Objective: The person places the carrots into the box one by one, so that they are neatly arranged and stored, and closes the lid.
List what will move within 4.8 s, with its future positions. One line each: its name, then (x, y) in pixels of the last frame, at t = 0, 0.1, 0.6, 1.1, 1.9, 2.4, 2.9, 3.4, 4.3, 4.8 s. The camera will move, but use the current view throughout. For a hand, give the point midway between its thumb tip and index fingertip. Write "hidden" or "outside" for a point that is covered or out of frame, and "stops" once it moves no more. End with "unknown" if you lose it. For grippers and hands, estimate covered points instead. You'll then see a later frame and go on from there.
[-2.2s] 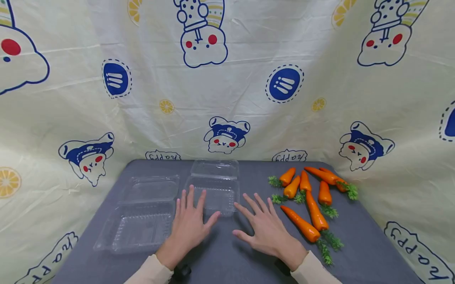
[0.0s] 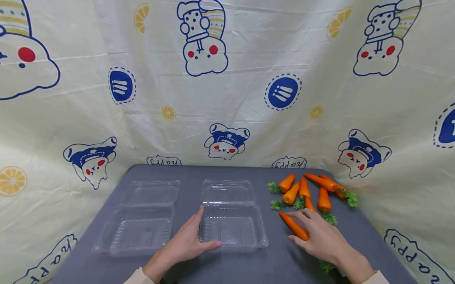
long orange carrot: (297, 229) (297, 228) (294, 227) (289, 218) (257, 192) (240, 189) (231, 205) (229, 224) (228, 231) (231, 241)
right hand: (293, 226) (295, 226) (295, 228) (289, 217) (261, 189) (245, 186) (236, 204) (237, 222) (241, 229) (244, 237)

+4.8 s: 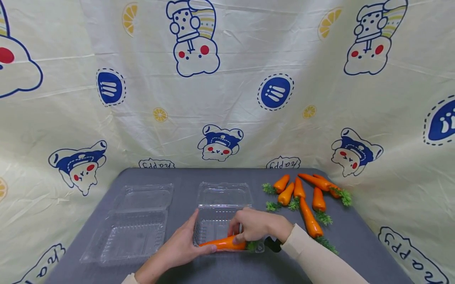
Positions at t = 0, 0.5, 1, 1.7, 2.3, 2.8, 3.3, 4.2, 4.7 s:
long orange carrot: (310, 219) (310, 219) (310, 219) (310, 219) (310, 219) (310, 219) (303, 215) stops
right hand: (239, 239) (240, 241) (239, 227) (262, 212) (287, 205) (303, 207) (310, 207) stops

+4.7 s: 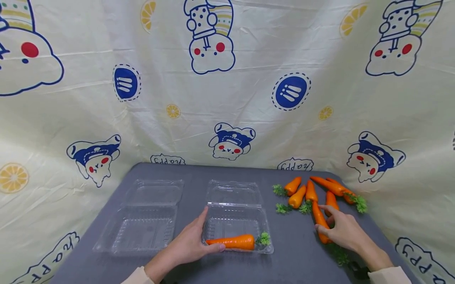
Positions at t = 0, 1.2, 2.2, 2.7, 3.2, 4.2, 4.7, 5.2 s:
long orange carrot: (321, 223) (305, 210) (274, 200) (257, 196) (240, 195) (232, 210) (232, 219) (230, 226)
right hand: (323, 215) (305, 202) (275, 193) (260, 189) (245, 190) (236, 207) (237, 217) (239, 227)

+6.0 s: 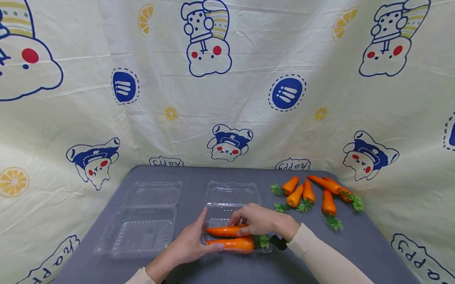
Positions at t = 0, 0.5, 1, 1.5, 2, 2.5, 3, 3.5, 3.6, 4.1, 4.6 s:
right hand: (240, 229) (245, 215) (260, 198) (279, 191) (290, 191) (294, 197) (295, 202) (300, 200) (300, 200) (302, 198) (303, 193)

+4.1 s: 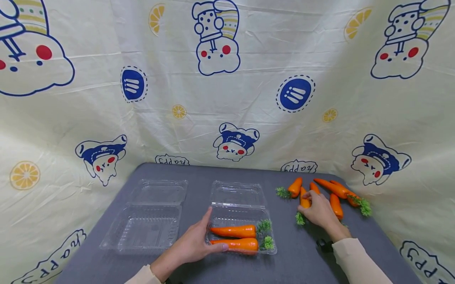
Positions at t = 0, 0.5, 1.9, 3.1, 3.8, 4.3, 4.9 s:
light orange carrot: (305, 199) (306, 195) (290, 184) (262, 181) (242, 183) (235, 198) (236, 210)
right hand: (308, 201) (310, 196) (296, 182) (269, 183) (248, 183) (242, 198) (247, 212)

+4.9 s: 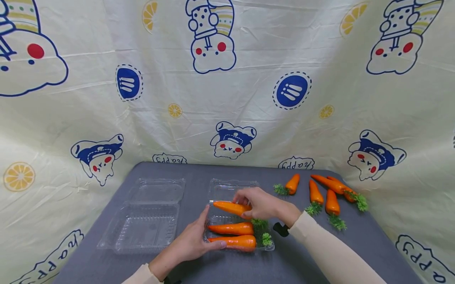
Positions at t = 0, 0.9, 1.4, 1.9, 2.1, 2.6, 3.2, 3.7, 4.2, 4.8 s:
right hand: (245, 209) (249, 213) (251, 204) (257, 193) (261, 189) (273, 183) (285, 181) (291, 181) stops

